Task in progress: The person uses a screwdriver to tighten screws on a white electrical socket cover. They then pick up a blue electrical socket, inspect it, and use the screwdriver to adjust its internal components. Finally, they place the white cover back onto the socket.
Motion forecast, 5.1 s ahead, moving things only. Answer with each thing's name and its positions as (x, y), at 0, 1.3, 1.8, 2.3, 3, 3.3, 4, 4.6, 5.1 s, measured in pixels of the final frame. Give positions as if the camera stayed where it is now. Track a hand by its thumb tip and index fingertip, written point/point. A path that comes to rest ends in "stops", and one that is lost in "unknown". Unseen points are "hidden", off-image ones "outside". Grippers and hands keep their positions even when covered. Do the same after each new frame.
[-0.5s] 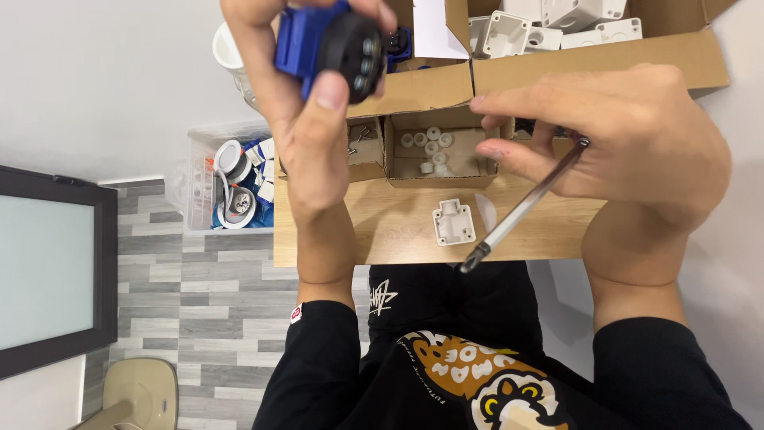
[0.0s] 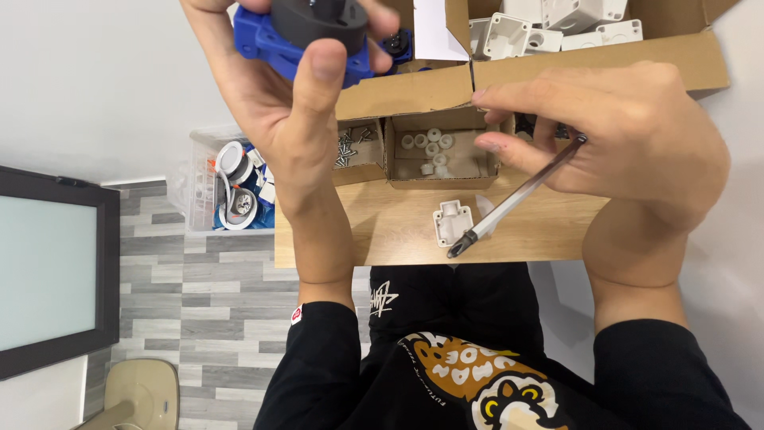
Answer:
blue socket with black round insert: (306, 33) (350, 32) (312, 23) hidden hidden hidden (333, 75) (333, 75) hidden
orange-handled screwdriver: (547, 173) (509, 177) (455, 212) (466, 213) (506, 189) (549, 165) (586, 202) (566, 203) (555, 242)
white square socket housing: (454, 225) (454, 225) (447, 236) (442, 244) (447, 182) (482, 120) (512, 150) (482, 165) (422, 253)
left hand: (323, 38)/(268, 5) (370, 59)/outside outside/(298, 30) (359, 62)/(361, 59) (392, 40)/(390, 40) (443, 77)/(472, 40) (489, 223)/(515, 53) (497, 206)/(510, 83) (440, 281)/(437, 222)
right hand: (477, 133)/(487, 111) (476, 209)/(473, 179) (456, 215)/(445, 228) (468, 228)/(453, 226) (480, 211)/(452, 163) (468, 181)/(474, 104) (497, 188)/(543, 110) (501, 175)/(545, 104) (558, 235)/(558, 239)

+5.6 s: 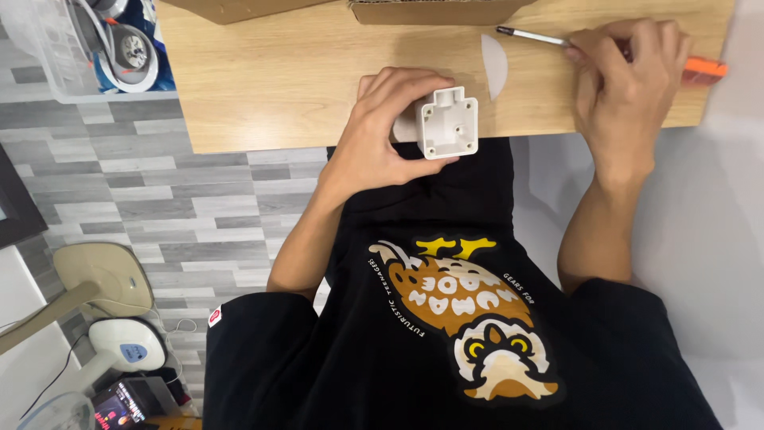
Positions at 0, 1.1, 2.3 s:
orange-handled screwdriver: (609, 53) (641, 30) (641, 30)
white square socket housing: (446, 124) (463, 112) (461, 107)
left hand: (454, 160)/(449, 88) (475, 144)/(460, 73) (480, 142)/(459, 68)
right hand: (591, 35)/(577, 39) (553, 118)/(544, 125) (474, 83)/(465, 83)

